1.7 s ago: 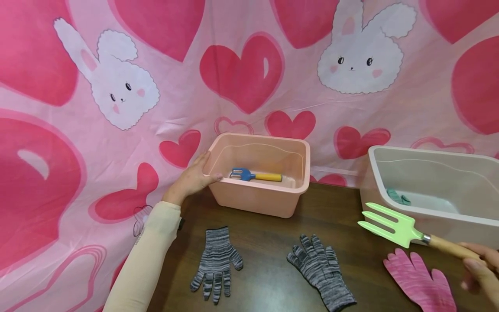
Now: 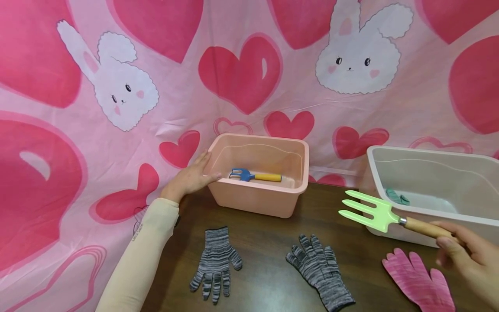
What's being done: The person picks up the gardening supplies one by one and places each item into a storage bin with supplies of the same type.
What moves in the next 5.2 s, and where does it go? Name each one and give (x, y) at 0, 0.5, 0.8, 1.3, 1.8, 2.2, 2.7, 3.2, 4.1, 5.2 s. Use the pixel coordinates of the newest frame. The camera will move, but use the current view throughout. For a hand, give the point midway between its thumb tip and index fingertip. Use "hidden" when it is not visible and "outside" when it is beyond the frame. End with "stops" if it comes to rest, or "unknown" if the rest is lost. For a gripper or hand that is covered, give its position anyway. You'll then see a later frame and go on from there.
green hand fork with wooden handle: (395, 218) (389, 213) (383, 209) (373, 203) (360, 196) (351, 192) (345, 192) (343, 192) (339, 189) (324, 182)
right hand: (437, 230) (431, 226) (424, 221) (411, 214) (396, 207) (384, 203) (378, 201) (376, 200) (369, 196) (352, 187)

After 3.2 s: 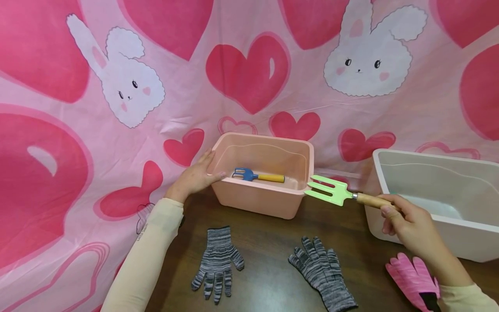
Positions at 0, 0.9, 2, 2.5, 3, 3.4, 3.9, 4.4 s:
green hand fork with wooden handle: (349, 195) (345, 192) (330, 184) (325, 180) (319, 177) (316, 175) (311, 171) (302, 163)
right hand: (383, 204) (376, 200) (358, 190) (353, 185) (345, 181) (343, 179) (335, 173) (325, 165)

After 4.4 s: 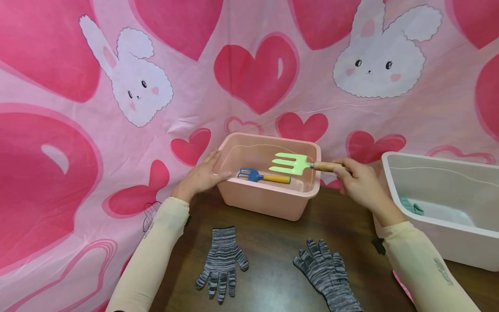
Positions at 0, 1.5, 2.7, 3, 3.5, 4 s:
green hand fork with wooden handle: (309, 165) (287, 150) (275, 147) (273, 148) stops
right hand: (333, 167) (311, 150) (296, 146) (294, 146) (292, 147) (289, 146)

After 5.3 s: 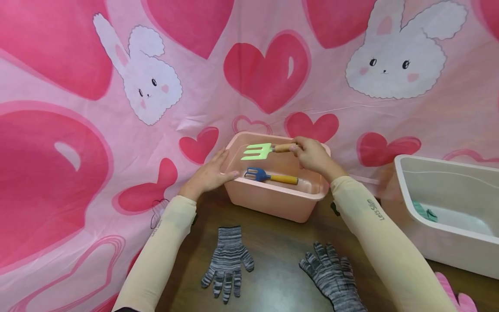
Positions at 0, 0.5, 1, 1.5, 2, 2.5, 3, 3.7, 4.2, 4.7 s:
green hand fork with wooden handle: (272, 149) (271, 148) (270, 149) (271, 182) stops
right hand: (291, 148) (289, 147) (288, 148) (279, 143) (280, 151) (290, 157) (308, 165) (330, 179) (340, 192) (350, 214)

